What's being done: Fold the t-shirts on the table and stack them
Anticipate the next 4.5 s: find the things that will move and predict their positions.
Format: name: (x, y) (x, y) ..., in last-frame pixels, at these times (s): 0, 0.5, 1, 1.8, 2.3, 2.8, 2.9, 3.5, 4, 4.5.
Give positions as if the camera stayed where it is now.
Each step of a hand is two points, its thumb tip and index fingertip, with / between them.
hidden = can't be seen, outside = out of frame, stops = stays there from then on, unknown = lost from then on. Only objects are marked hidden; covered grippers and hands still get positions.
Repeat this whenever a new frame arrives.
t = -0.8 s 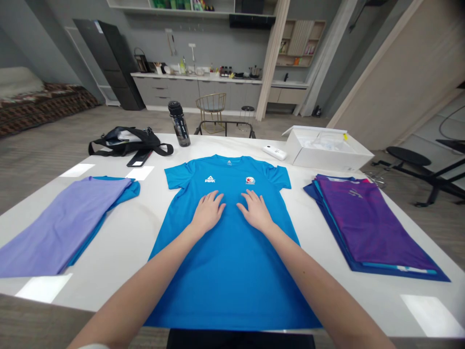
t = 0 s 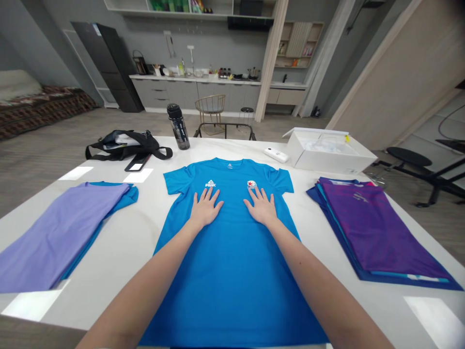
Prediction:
left hand: (223, 202)/(219, 191) (188, 175)/(182, 171) (192, 173)/(188, 168) (210, 171)/(207, 164) (217, 165)/(211, 160) (224, 169)/(220, 163) (224, 169)/(220, 162) (224, 177)/(219, 170) (218, 185)/(216, 177) (186, 174)/(182, 170)
right hand: (244, 200)/(248, 189) (275, 176)/(280, 175) (273, 174)/(279, 173) (255, 171)/(261, 167) (249, 165)/(255, 160) (238, 164)/(245, 160) (238, 163)/(244, 158) (274, 175)/(281, 171) (263, 174)/(267, 168) (251, 182)/(256, 175)

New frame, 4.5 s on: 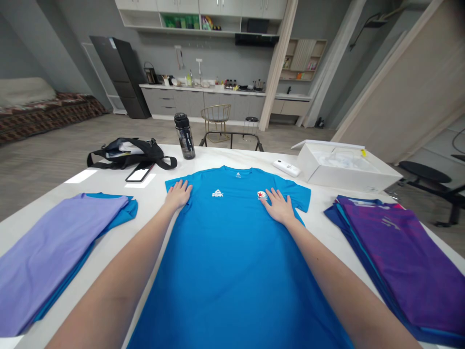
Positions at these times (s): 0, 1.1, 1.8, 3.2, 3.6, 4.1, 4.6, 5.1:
left hand: (191, 186)/(187, 181) (223, 212)/(222, 200) (223, 246)/(219, 226) (214, 343)/(214, 301) outside/(212, 306) outside/(219, 342) outside outside
right hand: (262, 199)/(266, 190) (260, 211)/(263, 200) (277, 258)/(278, 236) (313, 344)/(310, 306) outside/(319, 318) outside outside outside

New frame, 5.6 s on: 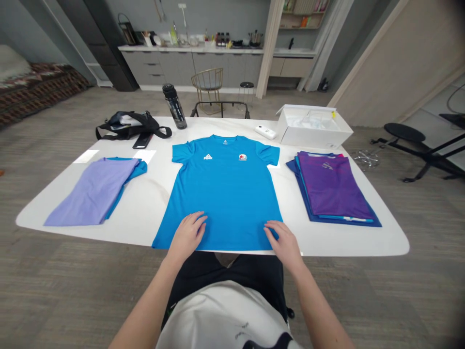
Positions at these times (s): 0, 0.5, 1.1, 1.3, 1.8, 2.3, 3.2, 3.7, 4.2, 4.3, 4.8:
left hand: (204, 224)/(209, 217) (208, 225)/(209, 210) (208, 228)/(209, 211) (208, 226)/(209, 209) (207, 215)/(207, 199) (201, 157)/(198, 151) (203, 149)/(201, 145) (212, 145)/(210, 140) (219, 142)/(217, 139) (218, 138)/(217, 138) (221, 150)/(219, 145)
right hand: (266, 228)/(262, 225) (259, 230)/(260, 214) (258, 233)/(260, 216) (253, 225)/(256, 209) (252, 211)/(256, 198) (260, 157)/(268, 154) (253, 149)/(258, 146) (243, 145)/(248, 141) (235, 139)/(242, 137) (235, 139)/(242, 137) (237, 146)/(242, 143)

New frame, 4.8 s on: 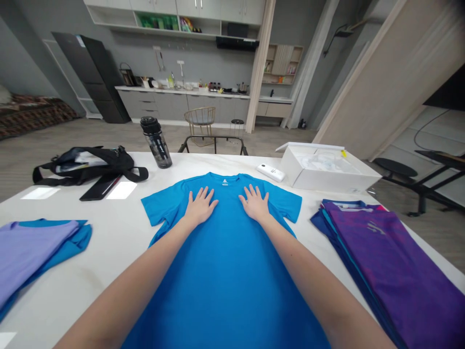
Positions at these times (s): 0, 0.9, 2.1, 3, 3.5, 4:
blue t-shirt with chest logos: (225, 249) (225, 249) (225, 249) (215, 258) (226, 256) (214, 257)
left hand: (217, 200)/(213, 190) (226, 321)/(222, 280) (237, 312)/(238, 285) (254, 182)/(257, 178) (254, 175)/(256, 174) unknown
right hand: (240, 195)/(244, 187) (252, 308)/(255, 270) (296, 285)/(291, 271) (296, 196)/(296, 195) (284, 174)/(288, 178) (207, 183)/(205, 181)

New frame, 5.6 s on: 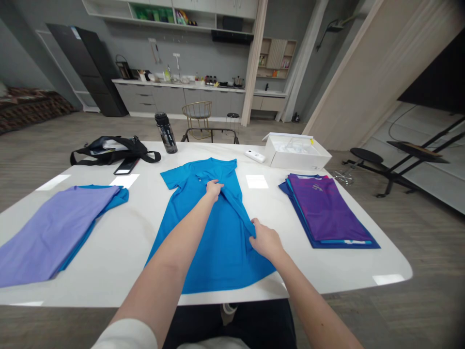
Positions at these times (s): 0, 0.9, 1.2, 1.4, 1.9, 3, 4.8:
blue t-shirt with chest logos: (211, 218) (210, 217) (209, 214) (207, 213) (207, 217) (207, 213) (206, 206)
left hand: (228, 184)/(221, 177) (221, 178)/(218, 162) (212, 188)/(212, 173) (211, 190)/(211, 175) (200, 180)/(201, 178) (208, 177)/(207, 175) (217, 161)/(214, 164)
right hand: (255, 236)/(253, 223) (240, 265)/(233, 257) (205, 280)/(203, 264) (204, 288)/(204, 268) (224, 247)/(221, 244) (223, 174)/(226, 168) (224, 174)/(226, 167)

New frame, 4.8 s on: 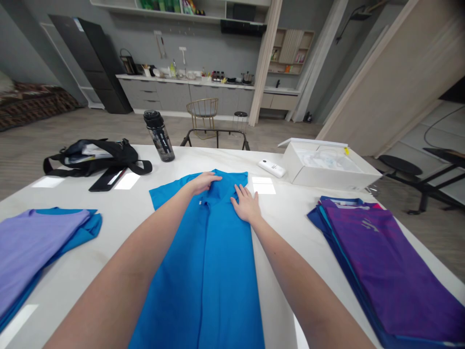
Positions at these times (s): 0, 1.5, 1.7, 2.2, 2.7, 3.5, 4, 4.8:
left hand: (223, 179)/(219, 180) (208, 201)/(211, 193) (202, 203)/(204, 195) (194, 208)/(201, 201) (233, 184)/(236, 179) (224, 186)/(228, 181) (199, 178)/(199, 170) (163, 184)/(161, 182)

